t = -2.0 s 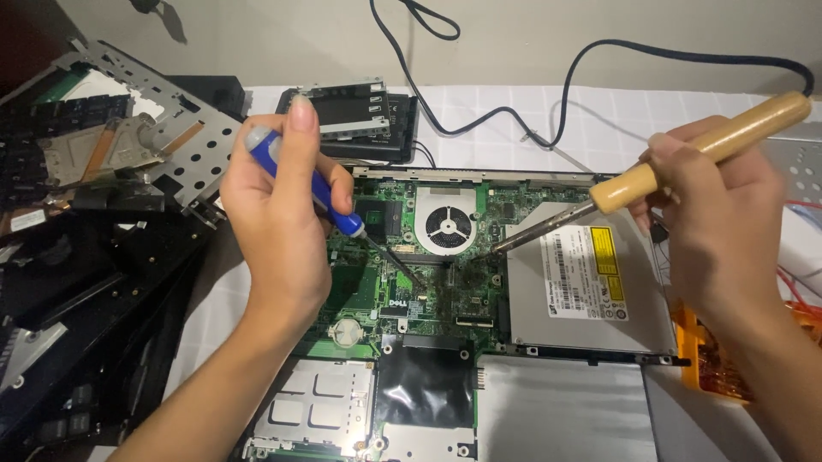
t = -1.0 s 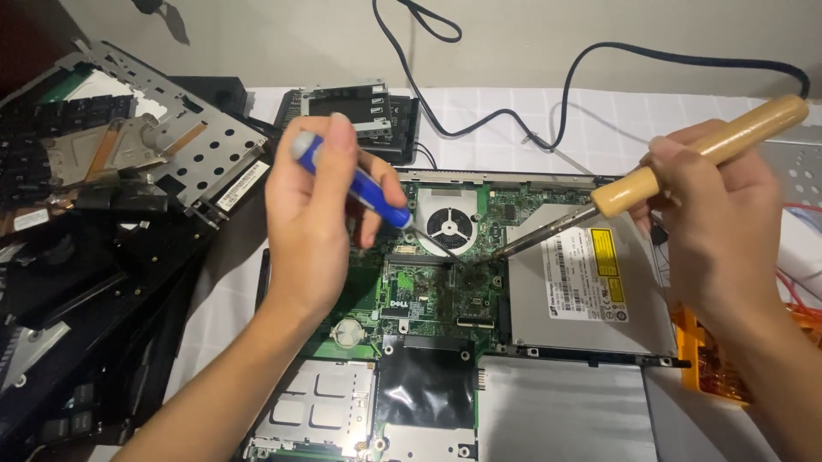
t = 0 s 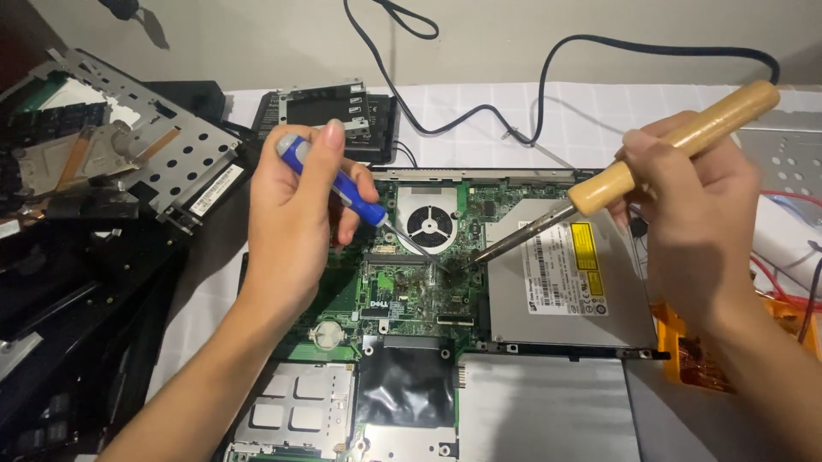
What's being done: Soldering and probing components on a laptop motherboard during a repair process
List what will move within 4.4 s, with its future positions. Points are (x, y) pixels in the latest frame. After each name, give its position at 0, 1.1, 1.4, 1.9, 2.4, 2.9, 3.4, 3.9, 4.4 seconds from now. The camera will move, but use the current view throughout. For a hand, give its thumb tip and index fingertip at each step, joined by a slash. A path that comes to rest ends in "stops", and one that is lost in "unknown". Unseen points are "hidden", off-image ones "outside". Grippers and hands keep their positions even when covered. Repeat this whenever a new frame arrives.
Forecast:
left hand: (332, 125)/(327, 154) (331, 121)/(329, 152) (331, 124)/(330, 152) (334, 126)/(335, 153) (323, 123)/(328, 152) (313, 116)/(317, 152) (342, 129)/(340, 152) (313, 119)/(323, 147) (315, 118)/(322, 151)

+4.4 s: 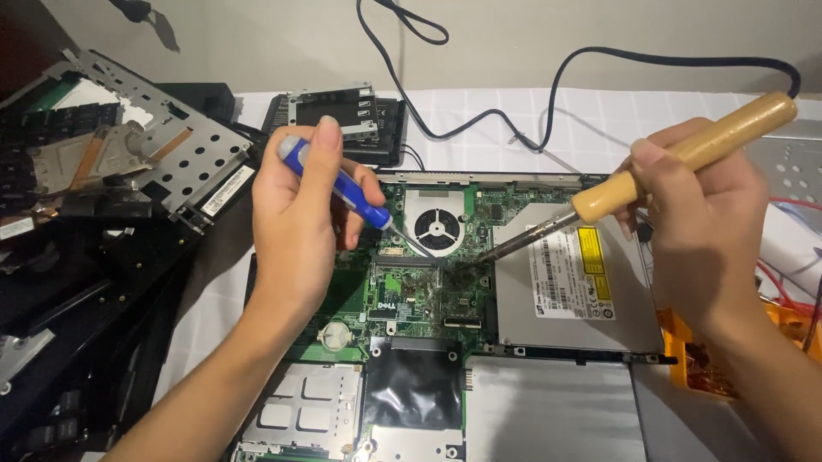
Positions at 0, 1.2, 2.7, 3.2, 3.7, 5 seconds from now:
right hand: (640, 148)/(631, 176) (649, 145)/(636, 169) (629, 154)/(618, 186) (631, 154)/(621, 182) (631, 154)/(624, 182) (654, 148)/(646, 165)

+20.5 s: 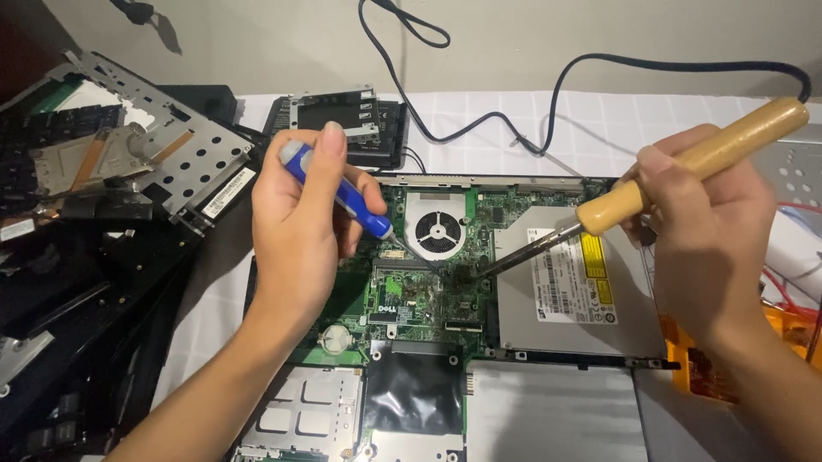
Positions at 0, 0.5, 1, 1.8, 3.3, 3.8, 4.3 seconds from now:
blue-handled screwdriver: (365, 216) (363, 215) (311, 219) (325, 223) stops
wooden-handled soldering iron: (631, 198) (634, 196) (589, 213) (596, 213) (592, 224) (597, 219) (598, 217)
left hand: (333, 131)/(335, 164) (333, 131)/(336, 164) (257, 118)/(264, 166) (287, 123)/(291, 164) (292, 124)/(297, 164) stops
right hand: (645, 159)/(641, 180) (650, 156)/(640, 183) (600, 184)/(590, 201) (606, 184)/(597, 205) (605, 195)/(589, 225) (606, 190)/(598, 213) (605, 190)/(598, 205)

